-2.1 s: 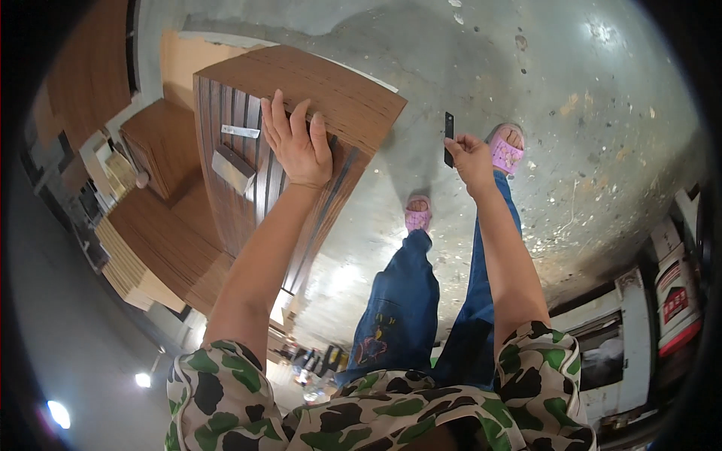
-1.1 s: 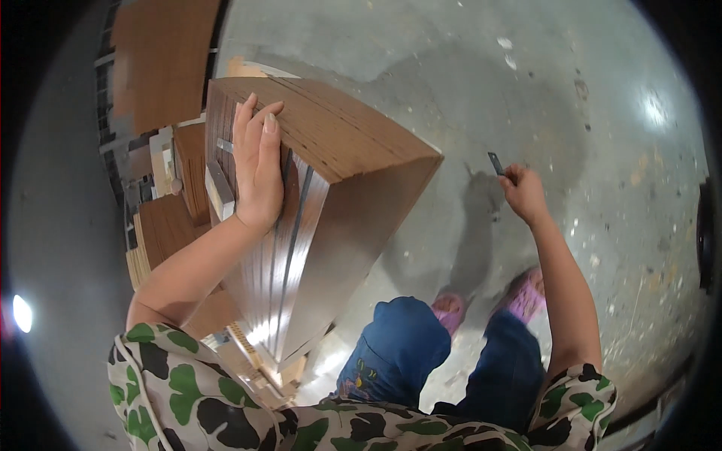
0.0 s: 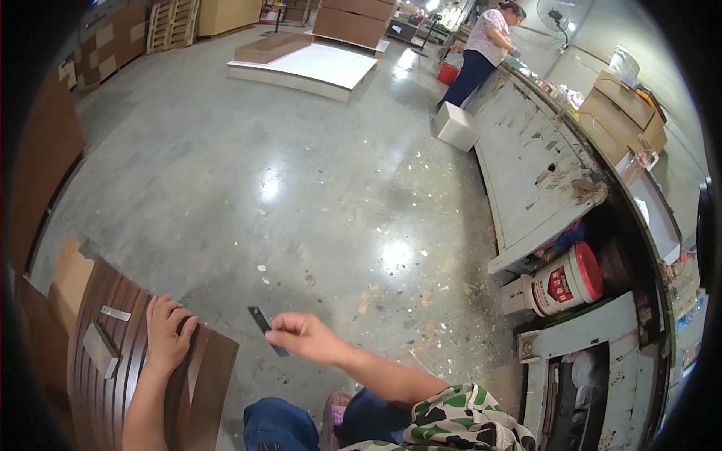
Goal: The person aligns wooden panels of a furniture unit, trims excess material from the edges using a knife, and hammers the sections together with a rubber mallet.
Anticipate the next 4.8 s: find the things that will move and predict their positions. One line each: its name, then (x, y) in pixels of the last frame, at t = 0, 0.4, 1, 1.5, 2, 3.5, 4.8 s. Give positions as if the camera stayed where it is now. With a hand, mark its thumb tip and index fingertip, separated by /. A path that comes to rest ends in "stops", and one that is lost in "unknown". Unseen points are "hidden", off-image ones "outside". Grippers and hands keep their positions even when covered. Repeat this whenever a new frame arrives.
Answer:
black knife blade: (267, 330) (260, 354) (262, 357) (275, 362) (270, 328) (290, 349) (281, 355)
left hand: (191, 321)/(186, 317) (198, 318)/(190, 317) (196, 316)/(191, 317) (198, 316)/(193, 316) (188, 309)/(189, 307) (178, 309)/(180, 312) outside/(131, 435)
right hand: (269, 335)/(271, 338) (264, 357)/(266, 360) (265, 362)/(270, 360) (279, 366)/(285, 362) (273, 329)/(275, 330) (295, 354)/(295, 351) (356, 388)/(351, 383)

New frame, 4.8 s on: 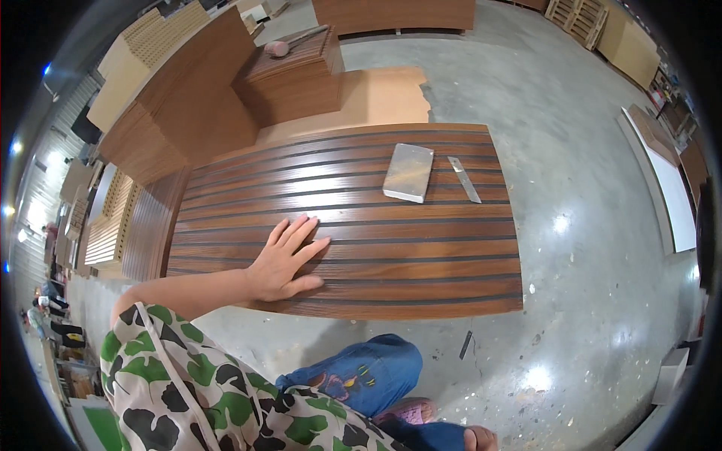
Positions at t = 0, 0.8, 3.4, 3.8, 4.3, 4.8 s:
rubber mallet with reddish head: (291, 43) (291, 43) (291, 43) (306, 59) (318, 59) (599, 258)
left hand: (316, 275)/(323, 236) (312, 292)/(316, 250) (278, 165)/(268, 171) (272, 165)/(261, 166) (272, 171)/(262, 176) (259, 171)/(256, 161)
right hand: (472, 436)/(474, 428) outside (278, 56)/(286, 46) (303, 57)/(306, 44) (314, 68)/(324, 71) (591, 279)/(589, 297)

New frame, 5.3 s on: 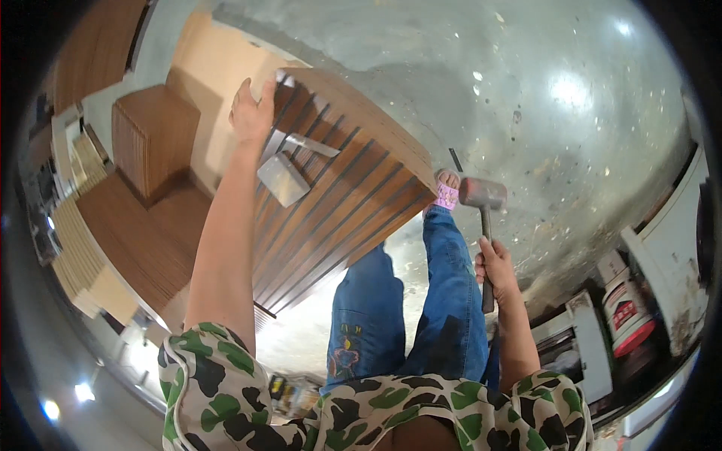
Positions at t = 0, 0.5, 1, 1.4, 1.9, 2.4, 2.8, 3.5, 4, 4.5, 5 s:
rubber mallet with reddish head: (486, 221) (481, 156) (459, 147) (455, 143) (453, 144) (453, 155) (453, 155) (431, 130) (438, 121) (437, 130) (381, 89)
left hand: (270, 82)/(250, 81) (265, 63)/(256, 78) (258, 64)/(253, 75) (257, 63)/(252, 74) (256, 63)/(249, 73) (252, 68)/(250, 71) (264, 66)/(259, 74) (267, 68)/(267, 87) (272, 65)/(268, 84) (282, 67)/(277, 88) (281, 65)/(281, 90)
right hand: (482, 238)/(479, 246) (482, 177)/(483, 184) (461, 166)/(462, 169) (459, 161)/(460, 163) (459, 164)/(460, 164) (463, 184)/(466, 178) (466, 183)/(469, 170) (445, 158)/(448, 150) (453, 153)/(454, 147) (455, 161)/(457, 147) (398, 108)/(405, 110)

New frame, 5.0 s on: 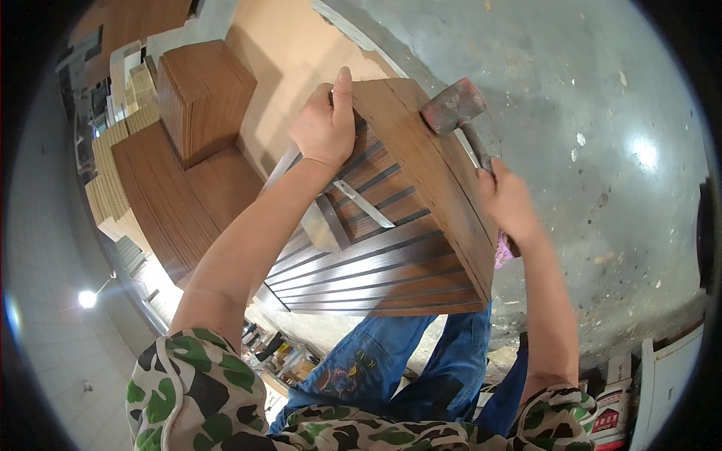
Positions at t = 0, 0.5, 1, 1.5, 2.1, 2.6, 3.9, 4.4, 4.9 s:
rubber mallet with reddish head: (470, 136) (479, 114) (475, 119) (485, 128) (453, 121) (500, 175) (520, 228) (522, 215) (501, 270)
left hand: (344, 74)/(341, 102) (346, 75)/(340, 100) (345, 74)/(341, 99) (343, 73)/(340, 102) (341, 76)/(339, 104) (343, 74)/(340, 102) (316, 63)/(321, 74) (314, 64)/(318, 77) (357, 36)/(330, 67)
right hand: (483, 170)/(490, 170) (486, 141)/(492, 146) (474, 140)/(484, 147) (488, 149)/(494, 158) (465, 152)/(477, 156) (506, 213)/(512, 216) (519, 254)/(522, 253) (521, 237)/(524, 239) (491, 280)/(482, 282)

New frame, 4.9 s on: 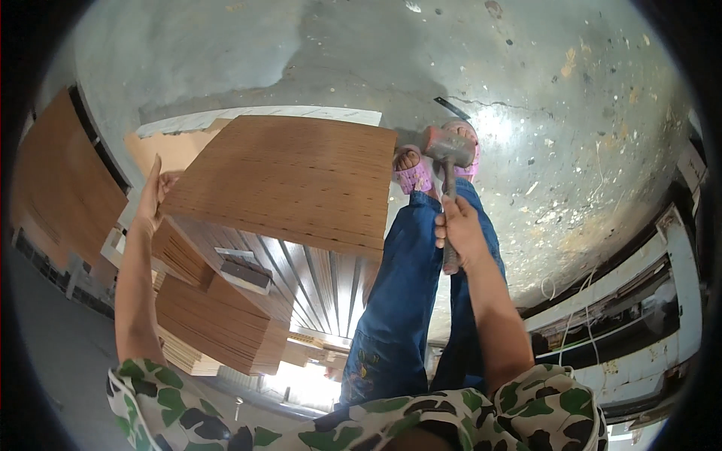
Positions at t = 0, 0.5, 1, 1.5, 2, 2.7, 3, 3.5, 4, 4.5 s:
rubber mallet with reddish head: (449, 177) (422, 173) (425, 179) (427, 184) (430, 187) (422, 181) (430, 184) (416, 196) (433, 204) (422, 218)
left hand: (160, 154)/(182, 174) (214, 120)/(226, 137) (220, 119)/(228, 140) (221, 122)/(226, 139) (226, 122)/(227, 139) (219, 125)/(223, 143) (225, 125)/(226, 143) (221, 127)/(225, 145) (195, 138)/(214, 161) (188, 134)/(215, 148)
right hand: (445, 196)/(441, 206) (415, 198)/(413, 206) (416, 202)/(413, 209) (417, 212)/(414, 219) (414, 220)/(413, 219) (410, 212)/(409, 219) (417, 212)/(414, 218) (405, 230)/(401, 230) (421, 235)/(419, 247) (416, 253)/(416, 261)

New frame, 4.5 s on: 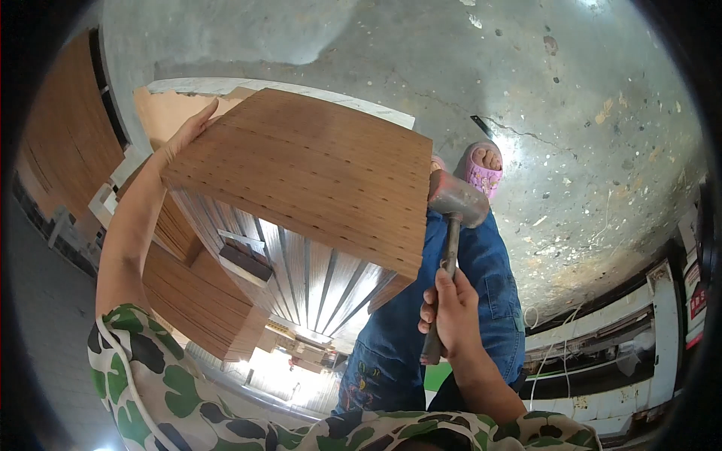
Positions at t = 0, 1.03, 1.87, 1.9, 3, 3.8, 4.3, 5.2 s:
rubber mallet with reddish head: (452, 238) (457, 283) (441, 324) (440, 325) (445, 331) (442, 297) (507, 219) (520, 125)
left hand: (217, 96)/(241, 118) (215, 97)/(243, 114) (182, 123)/(222, 133) (183, 123)/(222, 132) (174, 135)/(204, 136) (172, 138)/(203, 144) (148, 155)/(176, 148) (183, 209)/(191, 201)
right hand: (440, 271)/(437, 280) (441, 320)/(437, 328) (428, 362)/(424, 369) (425, 364)/(421, 371) (421, 374)/(416, 379) (419, 338)/(415, 343) (500, 244)/(493, 249) (512, 155)/(510, 170)

